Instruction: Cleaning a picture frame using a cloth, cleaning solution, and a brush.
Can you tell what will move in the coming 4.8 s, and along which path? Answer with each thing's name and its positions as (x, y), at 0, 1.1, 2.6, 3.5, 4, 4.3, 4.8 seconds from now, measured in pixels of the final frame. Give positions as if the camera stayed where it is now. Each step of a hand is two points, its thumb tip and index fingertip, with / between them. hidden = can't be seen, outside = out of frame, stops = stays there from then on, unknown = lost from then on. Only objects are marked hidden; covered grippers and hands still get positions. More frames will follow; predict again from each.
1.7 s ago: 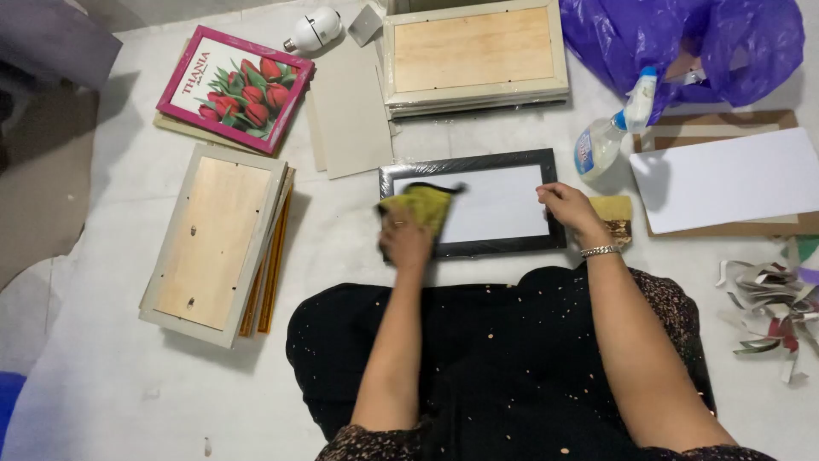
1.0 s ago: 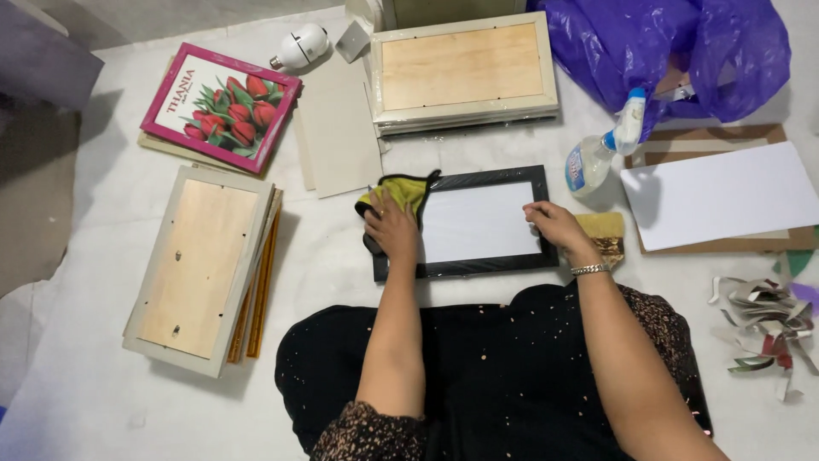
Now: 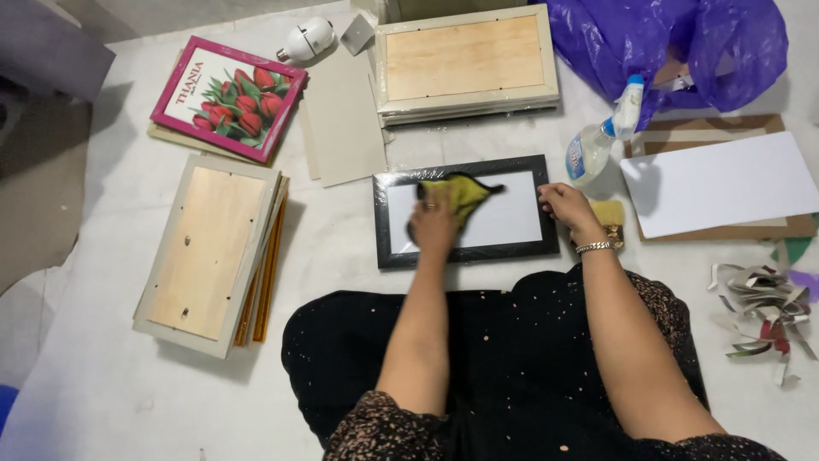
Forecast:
yellow cloth with black trim: (454, 199) (510, 232) (523, 194) (435, 232) (539, 239) (427, 228) (400, 197)
left hand: (456, 217)/(449, 189) (510, 253)/(505, 225) (546, 221)/(535, 191) (454, 252)/(435, 233) (540, 269)/(552, 238) (442, 249)/(427, 228) (423, 205)/(397, 186)

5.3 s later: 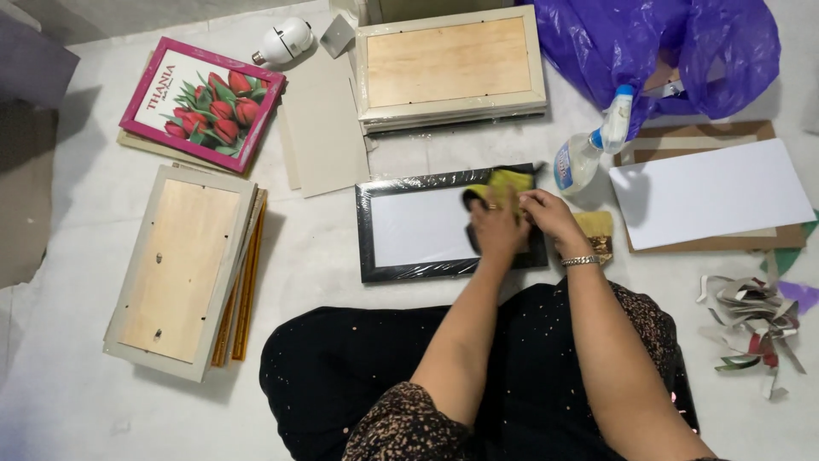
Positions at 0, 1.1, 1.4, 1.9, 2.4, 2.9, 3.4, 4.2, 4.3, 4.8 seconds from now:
yellow cloth with black trim: (500, 192) (298, 240) (300, 257) stops
left hand: (524, 218)/(510, 186) (340, 243)/(311, 226) (379, 254)/(361, 237) (391, 260)/(363, 240) (373, 244)/(367, 239) (376, 246)/(370, 239) (376, 250)/(371, 243) (362, 242)/(368, 246) stops
right hand: (519, 199)/(518, 198) (531, 209)/(531, 207) (529, 215)/(544, 208) (514, 229)/(537, 215) (539, 219)/(543, 210) (546, 221)/(557, 207) (545, 219)/(548, 208) (546, 225)/(558, 228) (544, 229)/(557, 231) (545, 218)/(552, 224)

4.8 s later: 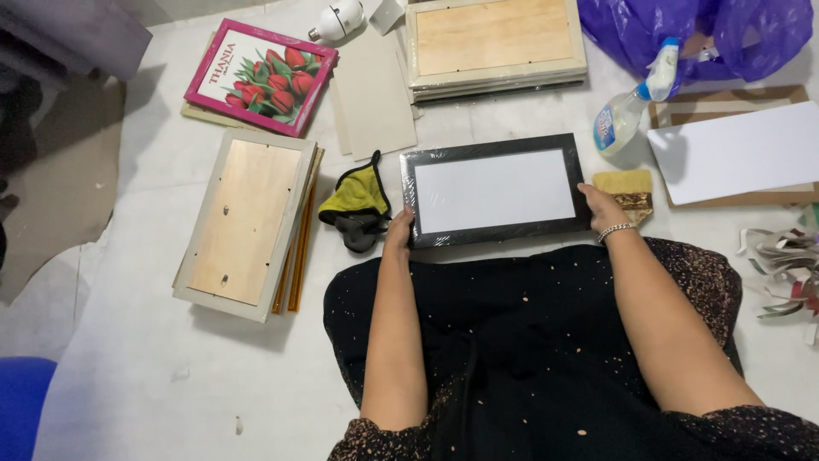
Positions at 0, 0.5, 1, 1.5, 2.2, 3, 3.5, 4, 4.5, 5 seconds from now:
black picture frame: (494, 191) (492, 184) (495, 186) (494, 187) (493, 185) (496, 185) (501, 170) (502, 170) (492, 173) (485, 166)
left hand: (410, 201)/(412, 203) (406, 203)/(405, 205) (413, 205)/(410, 206) (414, 210)/(404, 206) (402, 207)/(398, 194) (389, 207)/(393, 189) (418, 191)/(398, 207) (416, 191)/(401, 192) (414, 198)/(394, 183) (391, 199)/(382, 184)
right hand: (581, 183)/(586, 191) (588, 165)/(581, 172) (583, 169)/(587, 176) (565, 179)/(576, 187) (583, 180)/(595, 175) (630, 149)/(590, 165) (615, 146)/(598, 144) (607, 148)/(597, 151) (633, 147)/(595, 161) (585, 174)/(588, 148)

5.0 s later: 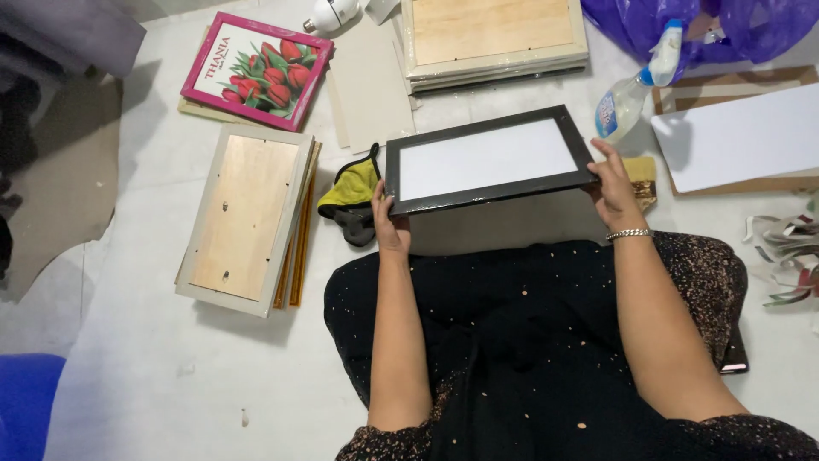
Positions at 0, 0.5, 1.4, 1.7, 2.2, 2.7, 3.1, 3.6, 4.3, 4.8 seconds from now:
black picture frame: (486, 159) (498, 171) (488, 183) stops
yellow cloth with black trim: (351, 195) (351, 195) (410, 186) (488, 236) (480, 192) (422, 151) (550, 147) (426, 195) (453, 203) (416, 177)
left hand: (391, 196)/(381, 180) (415, 204)/(405, 195) (416, 202)/(400, 193) (472, 224)/(479, 215) (411, 215)/(401, 212) (399, 201)/(394, 203) (406, 205)/(400, 211) (394, 193)/(399, 207) (396, 188)/(398, 203) (385, 186)/(395, 200)
right hand: (591, 165)/(594, 138) (595, 186)/(595, 186) (545, 177)/(550, 160) (479, 223)/(491, 194) (464, 211)/(477, 186) (420, 170)/(418, 149) (551, 154)/(562, 138) (409, 218)/(401, 192) (443, 219)/(437, 200) (413, 203)/(405, 185)

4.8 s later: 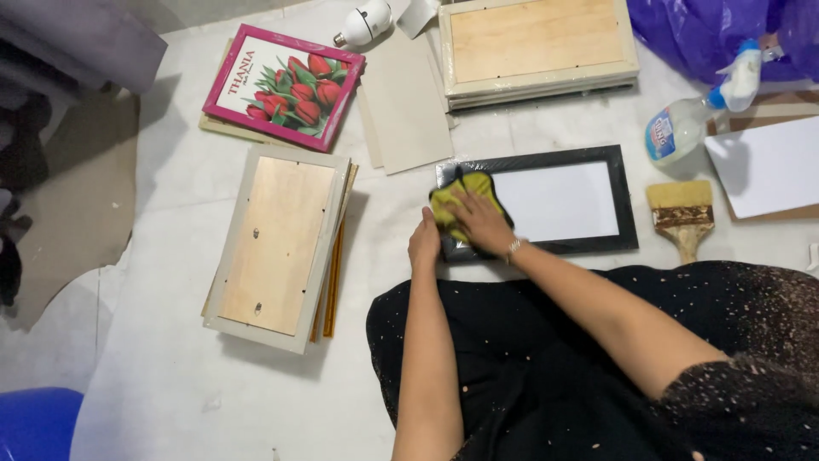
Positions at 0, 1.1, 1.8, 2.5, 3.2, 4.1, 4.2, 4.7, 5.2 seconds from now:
black picture frame: (535, 204) (535, 204) (535, 204) (535, 204) (535, 204) (535, 204) (535, 204) (518, 199) (518, 197)
yellow cloth with black trim: (466, 202) (544, 224) (609, 217) (457, 200) (482, 209) (467, 234) (470, 232) (612, 208) (602, 209)
left hand: (425, 207)/(431, 220) (436, 207)/(437, 224) (444, 209)/(435, 224) (421, 204)/(431, 218) (421, 210)/(440, 229) (426, 214)/(433, 231) (427, 218)/(432, 233) (444, 239)/(431, 243) (440, 221)/(445, 229)
right hand: (452, 224)/(444, 205) (541, 259)/(527, 238) (604, 250)/(587, 223) (434, 226)/(430, 203) (458, 227)/(458, 207) (449, 271)/(439, 243) (470, 271)/(447, 245) (613, 221)/(612, 193) (604, 214)/(611, 192)

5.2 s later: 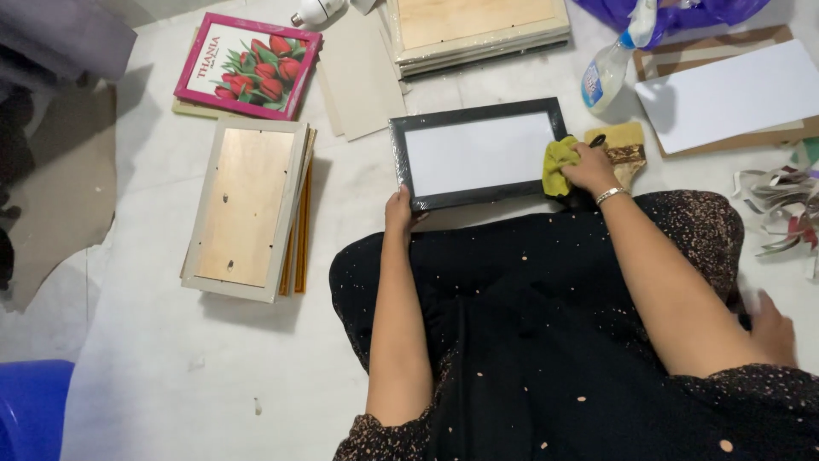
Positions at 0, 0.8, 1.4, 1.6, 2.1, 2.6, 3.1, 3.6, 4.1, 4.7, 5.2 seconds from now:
black picture frame: (479, 154) (488, 158) (489, 153) (489, 157) (480, 156) (471, 152) (473, 154) (462, 149) (508, 200) (478, 183) (502, 151)
yellow cloth with black trim: (563, 166) (447, 195) (448, 196) (457, 195) (557, 160) (546, 164) (565, 113) (537, 158) (552, 131) (574, 132) (573, 167)
left hand: (407, 183)/(414, 193) (401, 192)/(404, 196) (407, 191)/(409, 195) (403, 193)/(406, 197) (391, 185)/(400, 192) (484, 156)/(480, 172) (478, 185)/(470, 188) (469, 182)/(460, 189) (462, 216)/(460, 203) (456, 202)/(458, 187) (441, 178)/(463, 190)
right hand: (564, 171)/(571, 150) (436, 208)/(421, 201) (431, 210)/(416, 200) (445, 207)/(426, 203) (570, 183)/(550, 159) (559, 185)/(544, 162) (561, 135)/(571, 106) (529, 182)/(527, 149) (544, 139)/(545, 131) (558, 148)/(548, 153) (555, 163)/(551, 163)

